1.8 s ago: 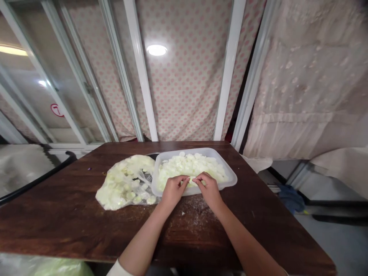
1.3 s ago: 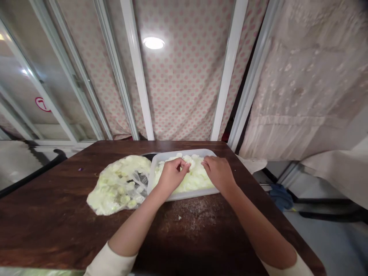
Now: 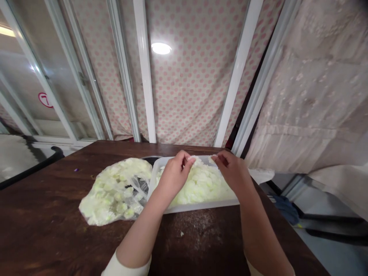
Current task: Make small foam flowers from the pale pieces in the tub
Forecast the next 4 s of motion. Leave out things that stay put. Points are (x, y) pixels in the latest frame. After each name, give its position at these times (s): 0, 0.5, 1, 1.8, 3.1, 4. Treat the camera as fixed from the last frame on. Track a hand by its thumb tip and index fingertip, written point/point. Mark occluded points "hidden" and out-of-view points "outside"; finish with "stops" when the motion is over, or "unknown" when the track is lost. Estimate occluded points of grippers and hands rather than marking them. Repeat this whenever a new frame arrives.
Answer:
pale foam flower petal stack: (191, 159) (186, 166) (200, 157) stops
left hand: (194, 159)/(190, 163) (176, 156)/(185, 155) (198, 158)/(195, 162) (197, 158)/(190, 167) (197, 158)/(192, 168) (198, 159)/(193, 169)
right hand: (212, 157)/(215, 162) (188, 170)/(189, 178) (203, 158)/(204, 168) (201, 159)/(206, 168) (202, 158)/(203, 166) (202, 158)/(200, 164)

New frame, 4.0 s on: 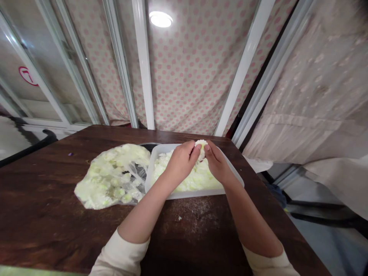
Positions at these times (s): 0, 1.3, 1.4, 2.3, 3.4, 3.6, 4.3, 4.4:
pale foam flower petal stack: (201, 147) (194, 145) (195, 145) (190, 144) (195, 149) (193, 148) (199, 150) (204, 147)
left hand: (200, 146)/(195, 157) (193, 143)/(188, 155) (193, 144)/(188, 155) (189, 142)/(185, 153) (194, 150)/(194, 149) (194, 150)/(194, 149) (195, 151)/(200, 153) (196, 149)/(198, 141)
right hand: (205, 146)/(202, 152) (196, 149)/(200, 157) (197, 149)/(202, 157) (204, 144)/(204, 152) (202, 150)/(196, 146) (200, 150)/(199, 153) (205, 143)/(202, 152) (206, 142)/(206, 151)

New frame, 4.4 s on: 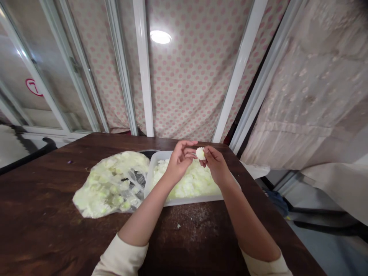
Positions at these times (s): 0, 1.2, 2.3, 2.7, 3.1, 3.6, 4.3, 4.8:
pale foam flower petal stack: (201, 153) (199, 156) (185, 152) (186, 153) stops
left hand: (193, 155)/(194, 148) (199, 151)/(198, 161) (185, 144)/(178, 156) (186, 144)/(178, 156) (186, 144)/(182, 157) (185, 144)/(179, 156) (186, 144)/(179, 158) (187, 145)/(182, 158)
right hand: (203, 149)/(202, 157) (200, 152)/(201, 160) (194, 176)/(190, 171) (195, 174)/(194, 174) (190, 162)/(196, 167) (190, 161)/(197, 165) (194, 156)/(197, 165) (193, 158)/(190, 158)

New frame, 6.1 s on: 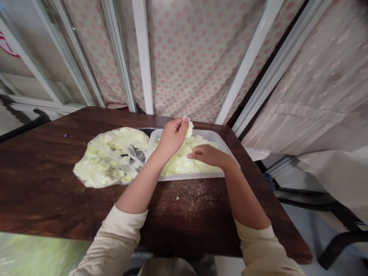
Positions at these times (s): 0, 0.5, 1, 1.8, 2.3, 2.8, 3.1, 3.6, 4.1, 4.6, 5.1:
pale foam flower petal stack: (189, 128) (189, 127) (191, 139) (190, 137) (193, 138) (193, 137) (192, 136) (196, 129) (193, 138) (196, 137) (193, 139)
left hand: (190, 118)/(180, 131) (188, 117)/(179, 132) (192, 130)/(190, 140) (191, 129)/(188, 139) (195, 130)/(191, 140) (198, 131)/(194, 140) (197, 129)/(192, 141) (200, 134)/(192, 141) (194, 131)/(188, 139) (196, 132)/(189, 140) (196, 130)/(192, 142)
right hand: (189, 157)/(200, 160) (193, 143)/(197, 151) (196, 133)/(191, 137) (193, 136)/(192, 140) (194, 135)/(194, 141) (197, 133)/(194, 140) (194, 136)/(192, 142) (197, 132)/(194, 141) (200, 133)/(196, 137) (201, 132)/(200, 140) (197, 133)/(198, 141)

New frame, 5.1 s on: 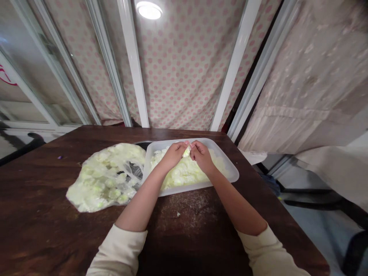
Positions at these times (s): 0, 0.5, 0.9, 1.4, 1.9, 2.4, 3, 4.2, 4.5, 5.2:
left hand: (190, 142)/(187, 153) (188, 141)/(180, 151) (189, 143)/(186, 151) (190, 143)/(188, 148) (188, 142)/(183, 150) (188, 143)/(179, 150) (187, 143)/(181, 150) (181, 142)/(182, 142) (187, 145)/(185, 142) (187, 142)/(185, 141)
right hand: (191, 144)/(193, 151) (185, 151)/(191, 157) (190, 145)/(193, 156) (192, 143)/(192, 150) (192, 143)/(197, 152) (191, 142)/(191, 150) (187, 147)/(188, 151) (184, 148)/(185, 152) (188, 145)/(189, 151) (188, 145)/(188, 151)

